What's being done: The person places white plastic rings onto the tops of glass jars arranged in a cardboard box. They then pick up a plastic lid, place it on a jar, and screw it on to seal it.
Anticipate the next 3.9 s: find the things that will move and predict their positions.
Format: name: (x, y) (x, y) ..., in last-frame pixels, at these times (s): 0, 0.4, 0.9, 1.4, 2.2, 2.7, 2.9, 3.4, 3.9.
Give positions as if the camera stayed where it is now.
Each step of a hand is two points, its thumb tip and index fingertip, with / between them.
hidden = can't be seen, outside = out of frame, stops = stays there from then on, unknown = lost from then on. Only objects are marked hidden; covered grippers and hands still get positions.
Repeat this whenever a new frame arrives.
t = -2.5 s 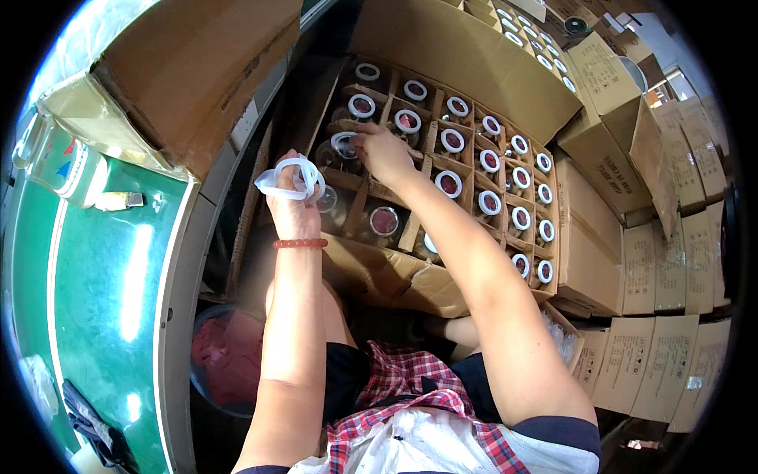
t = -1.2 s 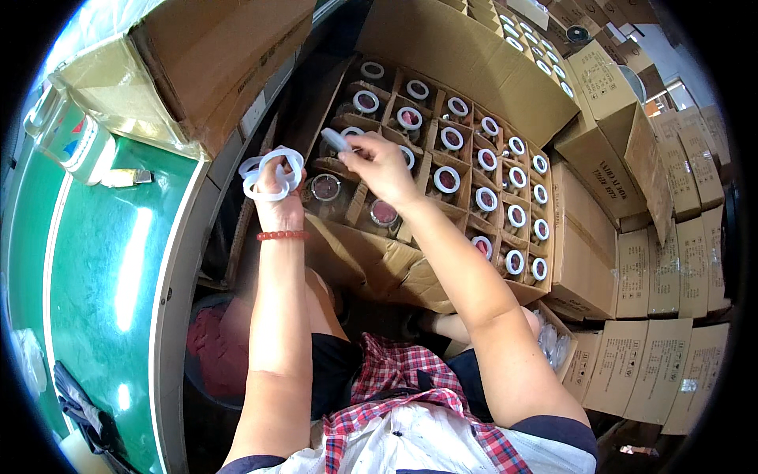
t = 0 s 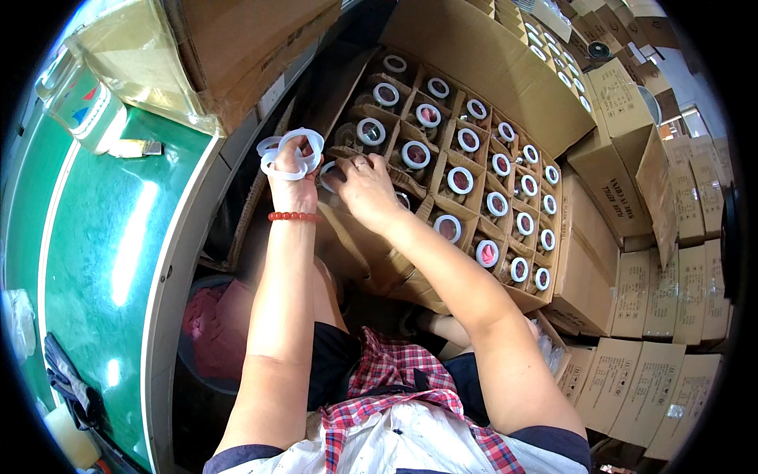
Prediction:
bunch of white plastic rings: (291, 154) (291, 155) (296, 155) (346, 159) (350, 158) (350, 155) (351, 154) (353, 155) (398, 60)
white plastic ring: hidden hidden hidden (367, 155) (396, 201) (398, 202) (400, 202) (397, 202) (395, 207)
left hand: (298, 134)/(296, 133) (296, 136)/(296, 134) (302, 138)/(300, 135) (367, 149)/(369, 141) (357, 151)/(353, 147) (356, 149)/(348, 141) (357, 149)/(348, 140) (360, 150)/(350, 140) (421, 35)/(392, 1)
right hand: (343, 188)/(332, 177) (344, 184)/(331, 173) (345, 184)/(335, 166) (387, 138)/(376, 139) (406, 204)/(408, 195) (414, 216)/(412, 202) (415, 216)/(414, 201) (406, 210)/(405, 195) (470, 262)/(476, 251)

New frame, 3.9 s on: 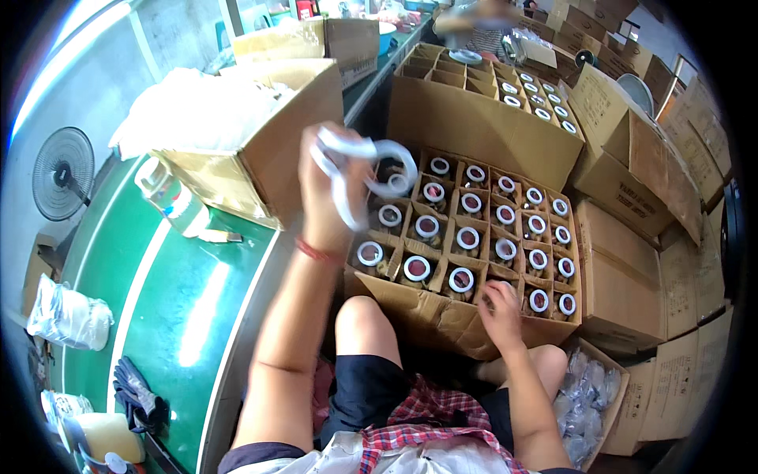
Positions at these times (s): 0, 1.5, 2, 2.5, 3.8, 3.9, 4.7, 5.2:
open cardboard box of flasks: (586, 403) (560, 431) stops
bunch of clear plastic bags: hidden hidden hidden hidden (530, 466) (547, 472) (525, 465) (520, 457)
right hand: (482, 300)/(485, 289) (516, 438)/(531, 431) (511, 427)/(518, 420) (514, 449)/(523, 441) (550, 465)/(551, 463) (546, 458)/(545, 455) (570, 448)/(574, 445) (574, 423)/(573, 423)

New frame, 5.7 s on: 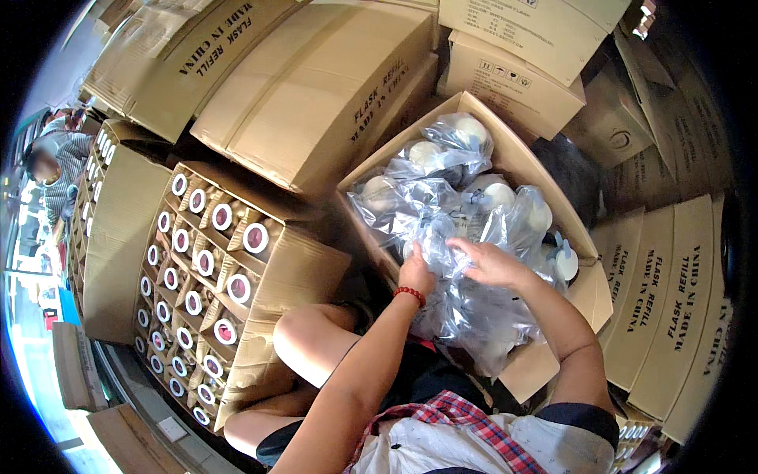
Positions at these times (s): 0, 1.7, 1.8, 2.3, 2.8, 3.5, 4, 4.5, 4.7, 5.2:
bunch of clear plastic bags: (474, 290) (454, 282) (446, 278) (462, 280) (455, 269) (289, 212) (263, 188) (282, 197) (285, 189) (259, 183)
left hand: (431, 273)/(419, 250) (436, 289)/(432, 275) (444, 293)/(446, 276) (440, 262)/(437, 241) (424, 247)/(418, 214) (221, 177)/(217, 175) (237, 212)/(230, 185) (244, 186)/(241, 173) (237, 179)/(232, 167) (191, 275)/(181, 258)
right hand: (467, 265)/(450, 239) (418, 170)/(423, 140) (426, 168)/(428, 151) (467, 143)/(468, 138) (431, 234)/(417, 203) (247, 185)/(227, 161) (232, 169)/(233, 158) (237, 164)/(231, 160) (342, 195)/(327, 194) (503, 354)/(494, 315)

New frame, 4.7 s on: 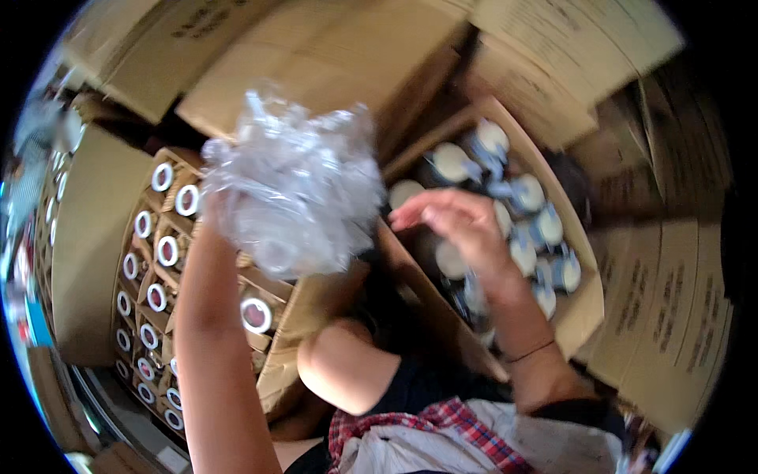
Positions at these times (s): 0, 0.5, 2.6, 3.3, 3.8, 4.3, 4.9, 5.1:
bunch of clear plastic bags: (296, 184) (277, 178) (318, 163) (288, 195) stops
cream plastic flask body: hidden (496, 333) (508, 333) outside outside outside outside outside
left hand: (236, 168)/(228, 154) (191, 297)/(176, 275) (301, 180)/(292, 171) outside/(239, 470) outside outside/(253, 470) outside/(203, 473) outside/(237, 456)
right hand: (430, 213)/(405, 208) (513, 356)/(506, 320) (517, 358)/(516, 326) (465, 452)/(437, 404) outside/(343, 468) outside (226, 429)/(220, 422) outside

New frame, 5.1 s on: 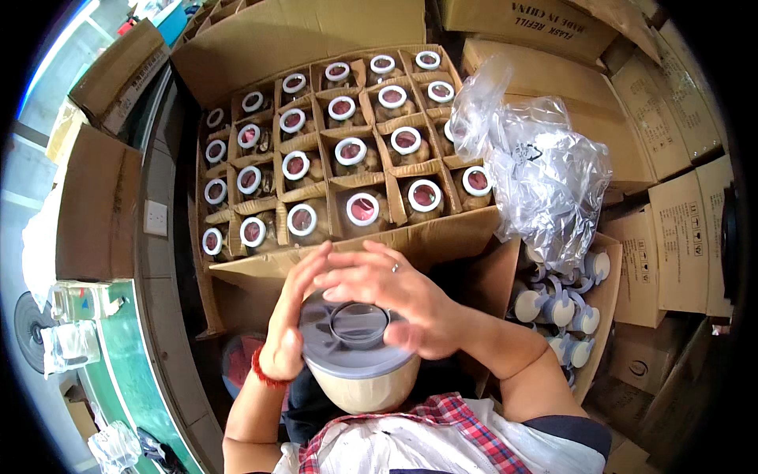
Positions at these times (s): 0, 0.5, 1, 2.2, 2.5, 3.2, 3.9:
cream plastic flask body: (362, 373) (337, 381) (334, 360) (348, 353) stops
round grey plastic lid: (358, 326) (328, 327) (318, 305) (225, 235) (253, 226) (255, 205) (232, 195)
silvered glass flask liner: (424, 198) (424, 198) (424, 198) (424, 198) (424, 198) (426, 190) (272, 213)
left hand: (297, 337)/(323, 257) (231, 275)/(277, 229) (362, 402)/(361, 266) (231, 235)/(222, 219) (227, 234)/(231, 222) (285, 211)/(321, 200) (264, 176)/(318, 156)
right hand: (389, 338)/(333, 298) (394, 280)/(356, 258) (326, 214)/(291, 235) (281, 245)/(232, 203) (336, 189)/(351, 158) (430, 204)/(436, 196) (344, 271)/(325, 261)

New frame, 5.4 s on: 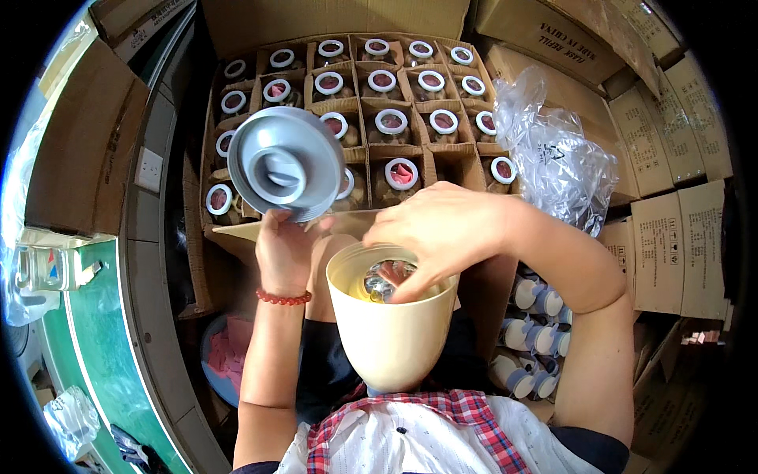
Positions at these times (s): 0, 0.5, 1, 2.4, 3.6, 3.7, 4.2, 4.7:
cream plastic flask body: (392, 326) (392, 326) (392, 326) (399, 342) (393, 344) (393, 340) (404, 342) (412, 341)
round grey plastic lid: (285, 164) (295, 161) (308, 156) (396, 280) (393, 277) (390, 273) (403, 282) (403, 285)
left hand: (284, 203)/(302, 186) (278, 212)/(279, 180) (286, 209)/(284, 176) (337, 281)/(363, 287) (315, 270)/(349, 267) (327, 273)/(358, 267) (355, 295)/(365, 297) (414, 330)/(415, 309)
right hand: (404, 298)/(403, 251) (381, 274)/(411, 236) (396, 304)/(414, 270) (457, 289)/(427, 288) (418, 317)/(413, 295) (407, 316)/(406, 294) (456, 288)/(438, 290) (468, 268)/(447, 282)

